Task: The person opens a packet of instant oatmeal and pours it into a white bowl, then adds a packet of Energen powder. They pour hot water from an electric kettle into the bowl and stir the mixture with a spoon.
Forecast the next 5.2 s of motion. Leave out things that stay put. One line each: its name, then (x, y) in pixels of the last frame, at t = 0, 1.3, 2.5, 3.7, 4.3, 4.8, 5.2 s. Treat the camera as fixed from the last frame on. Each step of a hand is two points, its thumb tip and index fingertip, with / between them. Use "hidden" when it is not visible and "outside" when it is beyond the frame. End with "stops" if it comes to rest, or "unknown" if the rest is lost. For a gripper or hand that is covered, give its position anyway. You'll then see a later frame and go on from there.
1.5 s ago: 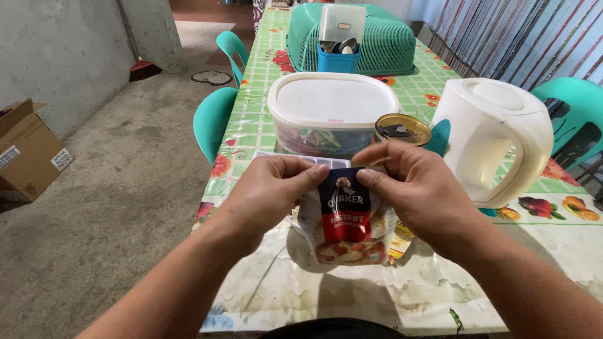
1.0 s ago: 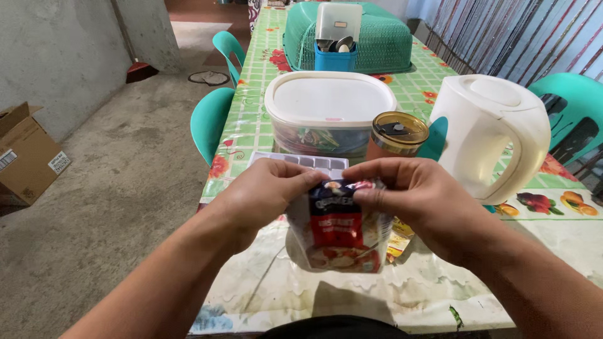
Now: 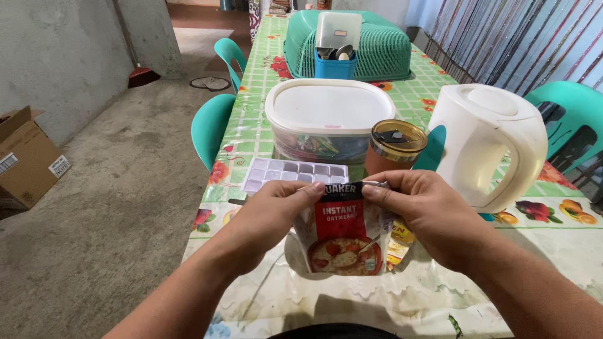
Quaker instant oatmeal pouch: (343, 231) (333, 240) (338, 247) (353, 241) (356, 243) (354, 251) (360, 253)
left hand: (320, 186)/(333, 205) (333, 204)/(319, 209) (338, 229)/(328, 219) (347, 205)/(325, 222) (349, 201)/(335, 225) (366, 254)/(346, 262) (375, 252)/(357, 265)
right hand: (368, 189)/(355, 195) (362, 207)/(351, 213) (351, 223)/(341, 209) (368, 189)/(355, 204) (374, 184)/(357, 206) (368, 188)/(356, 214) (370, 190)/(359, 218)

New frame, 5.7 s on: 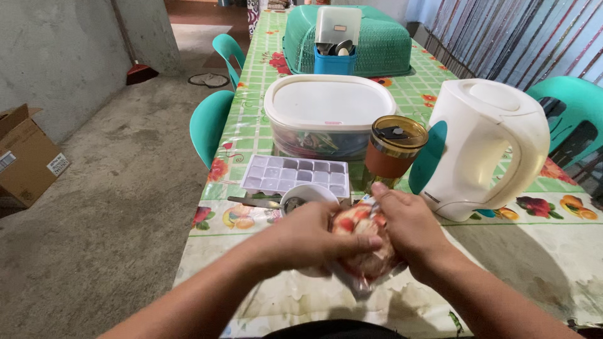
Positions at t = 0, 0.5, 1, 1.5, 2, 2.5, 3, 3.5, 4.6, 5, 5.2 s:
Quaker instant oatmeal pouch: (364, 245) (247, 114) (220, 135) (234, 140) (243, 144) stops
left hand: (371, 240)/(353, 228) (228, 108)/(232, 111) (206, 130)/(203, 144) (216, 135)/(206, 137) (232, 224)/(234, 209) (299, 253)/(270, 216) (288, 258)/(273, 208) (285, 251)/(274, 199) (265, 229)/(266, 218) (293, 214)/(283, 212) (302, 219)/(293, 212)
right hand: (379, 183)/(362, 207) (393, 182)/(381, 197) (368, 241)/(363, 239) (362, 278)/(363, 273) (337, 283)/(353, 242) (312, 301)/(317, 264) (329, 312)/(334, 261) (301, 305)/(300, 260) (251, 336)/(244, 333) (389, 230)/(412, 228) (394, 230)/(415, 211)

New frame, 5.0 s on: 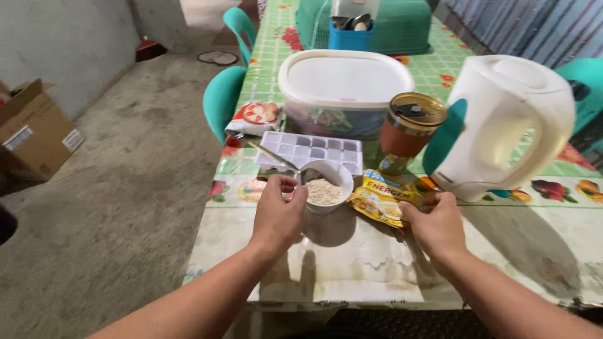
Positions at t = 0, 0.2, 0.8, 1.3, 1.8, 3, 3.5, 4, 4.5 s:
yellow Energen sachet: (386, 199) (394, 196) (372, 164) (348, 164) (355, 151) (343, 147) (343, 147) (343, 140) (345, 140)
left hand: (305, 187)/(295, 185) (314, 191)/(305, 186) (341, 123)/(340, 149) (332, 152)/(333, 145) (331, 153)/(325, 140) (320, 150)/(319, 155) (317, 149)/(319, 152) (319, 157)/(310, 134) (319, 157)/(311, 135)
right hand: (400, 205)/(423, 204) (405, 206)/(428, 187) (392, 174)/(390, 156) (381, 189)/(384, 176) (383, 167)/(379, 162) (361, 142)/(366, 146) (359, 143)/(362, 146) (361, 135)/(363, 138) (361, 137)/(366, 141)

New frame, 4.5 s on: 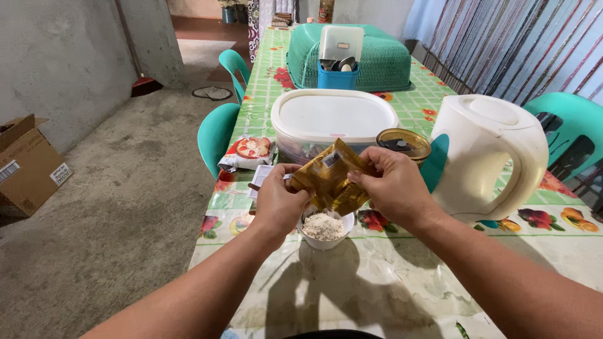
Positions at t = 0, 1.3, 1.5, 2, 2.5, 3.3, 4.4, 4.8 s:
yellow Energen sachet: (334, 178) (336, 172) (337, 172) (337, 171) (337, 171) (345, 169) (338, 171) (338, 173)
left hand: (310, 192)/(302, 172) (310, 187)/(309, 173) (309, 189)/(309, 175) (308, 188)/(309, 174) (306, 185)/(308, 170) (312, 173)/(323, 153) (305, 185)/(293, 150) (303, 186)/(296, 154)
right hand: (349, 174)/(354, 178) (354, 183)/(350, 185) (356, 185)/(350, 184) (356, 186)/(349, 185) (358, 188)/(349, 186) (362, 180)/(358, 186) (368, 171)/(361, 170) (369, 171)/(361, 172)

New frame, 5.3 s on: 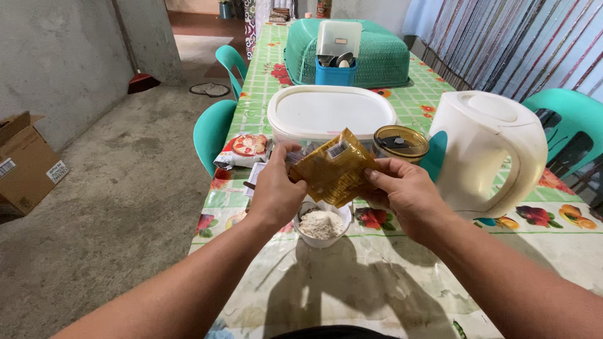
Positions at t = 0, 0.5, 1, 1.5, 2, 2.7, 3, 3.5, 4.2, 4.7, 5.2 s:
yellow Energen sachet: (336, 169) (333, 169) (330, 178) (323, 176) (323, 178) (323, 183) (321, 179) (321, 181) (321, 182) (322, 179) (325, 186)
left hand: (300, 184)/(296, 148) (297, 185)/(298, 151) (297, 189)/(296, 161) (296, 191)/(292, 163) (296, 191)/(293, 161) (294, 195)/(290, 162) (298, 195)/(291, 164) (302, 197)/(295, 166) stops
right hand: (371, 170)/(363, 168) (365, 169)/(362, 171) (339, 179)/(342, 179) (333, 178)/(336, 173) (333, 177)/(341, 175) (327, 183)/(341, 177) (332, 180)/(339, 177) (325, 179)/(334, 175) (321, 180)/(327, 177) (321, 180)/(324, 177) (321, 173)/(320, 182)

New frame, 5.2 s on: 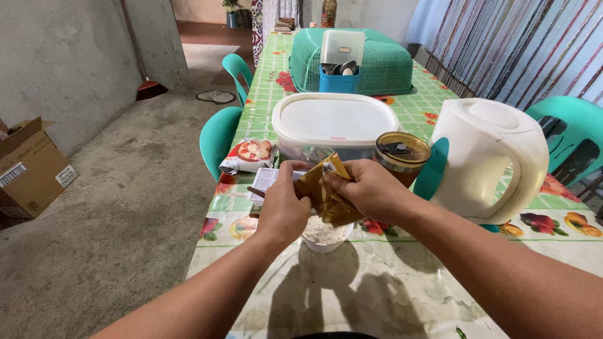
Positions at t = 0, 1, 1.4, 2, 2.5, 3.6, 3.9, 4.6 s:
yellow Energen sachet: (329, 190) (332, 188) (330, 188) (331, 192) (337, 199) (326, 208) (319, 193) (330, 184)
left hand: (304, 200)/(303, 169) (307, 199)/(303, 170) (314, 199)/(311, 170) (309, 193)/(309, 182) (319, 178)/(321, 189) (309, 217)/(313, 211) (309, 210)/(309, 217) (318, 184)/(312, 172)
right hand: (326, 177)/(324, 186) (333, 181)/(329, 184) (327, 184)/(334, 185) (336, 193)/(350, 193) (331, 213)/(336, 201) (355, 225)/(353, 236) (345, 228)/(340, 237) (351, 191)/(348, 186)

